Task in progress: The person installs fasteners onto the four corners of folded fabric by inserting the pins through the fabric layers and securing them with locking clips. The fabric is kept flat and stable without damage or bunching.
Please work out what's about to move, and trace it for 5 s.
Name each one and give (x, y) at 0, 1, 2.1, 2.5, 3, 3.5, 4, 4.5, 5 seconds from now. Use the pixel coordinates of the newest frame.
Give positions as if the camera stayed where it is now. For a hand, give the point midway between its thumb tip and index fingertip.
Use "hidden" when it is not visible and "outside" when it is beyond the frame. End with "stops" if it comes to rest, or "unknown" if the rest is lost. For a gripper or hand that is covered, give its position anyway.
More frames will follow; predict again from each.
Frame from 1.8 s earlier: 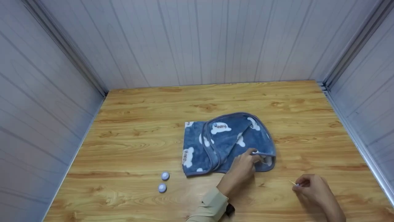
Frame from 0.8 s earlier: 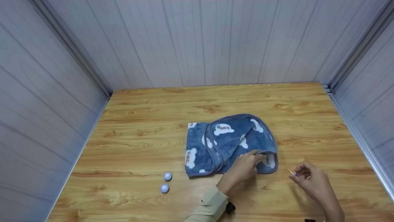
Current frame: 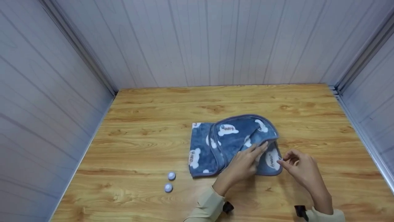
left hand: (262, 149) (261, 150) (264, 159) (252, 161) (238, 164) (225, 163) (211, 164) (197, 164) (187, 162)
right hand: (279, 160) (266, 149) (265, 149) (268, 153) stops

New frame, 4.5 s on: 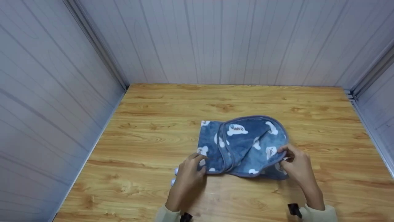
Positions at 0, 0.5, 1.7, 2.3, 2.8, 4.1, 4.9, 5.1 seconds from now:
round pale blue locking clip: (177, 171) hidden hidden (185, 164) (194, 161) (217, 153) (230, 151) (233, 150)
left hand: (205, 162) (194, 159) (184, 166) (184, 162) (194, 160) (217, 151) (229, 150) (232, 150)

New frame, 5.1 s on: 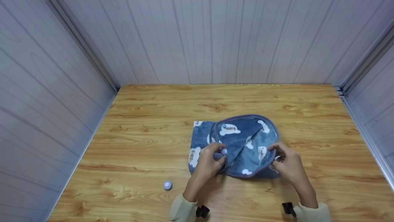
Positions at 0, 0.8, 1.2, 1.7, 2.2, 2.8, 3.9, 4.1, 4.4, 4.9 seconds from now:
round pale blue locking clip: (224, 151) (232, 151) (237, 152) (244, 153) (248, 154) (251, 155) hidden hidden hidden hidden
left hand: (224, 150) (232, 150) (237, 150) (244, 151) (248, 152) (252, 154) (249, 160) (245, 158) (233, 145) (215, 132)
right hand: (270, 154) (267, 153) (266, 153) (263, 153) (261, 154) (261, 155) (267, 151) (270, 145) (261, 130) (243, 123)

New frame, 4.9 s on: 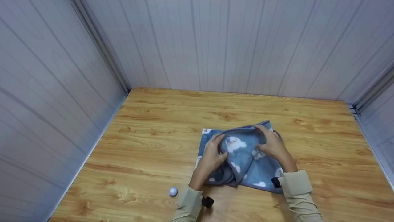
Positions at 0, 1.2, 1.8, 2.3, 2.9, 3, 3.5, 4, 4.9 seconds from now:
left hand: (224, 141) (236, 149) (264, 172) (272, 182) (278, 184) (278, 185) (278, 193) (280, 200) (283, 188)
right hand: (253, 134) (261, 147) (281, 160) (298, 175) (311, 184) (314, 185) (319, 199) (325, 220) outside

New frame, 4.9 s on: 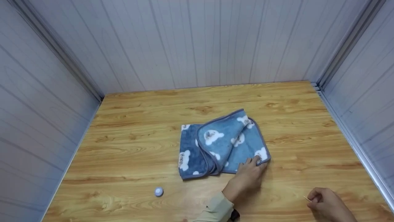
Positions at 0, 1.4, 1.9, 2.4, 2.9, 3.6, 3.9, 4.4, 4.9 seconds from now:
small fastener pin: (307, 199) (304, 186) (297, 176) (287, 165) (270, 154) (259, 150) (259, 149) hidden hidden
left hand: (263, 169) (255, 154) (254, 150) (252, 147) (250, 146) (250, 145) (249, 144) (252, 144) (254, 153)
right hand: (306, 201) (300, 186) (295, 177) (284, 165) (268, 154) (257, 149) (256, 149) (256, 144) (254, 144)

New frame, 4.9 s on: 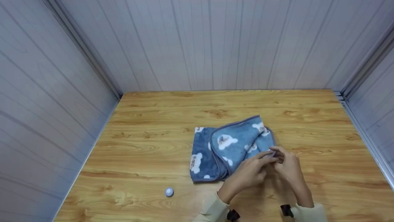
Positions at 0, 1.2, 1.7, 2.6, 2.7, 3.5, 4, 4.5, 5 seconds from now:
left hand: (269, 162) (244, 160) (233, 161) (212, 163) (210, 163) (189, 171) (174, 178) (172, 186) (176, 186)

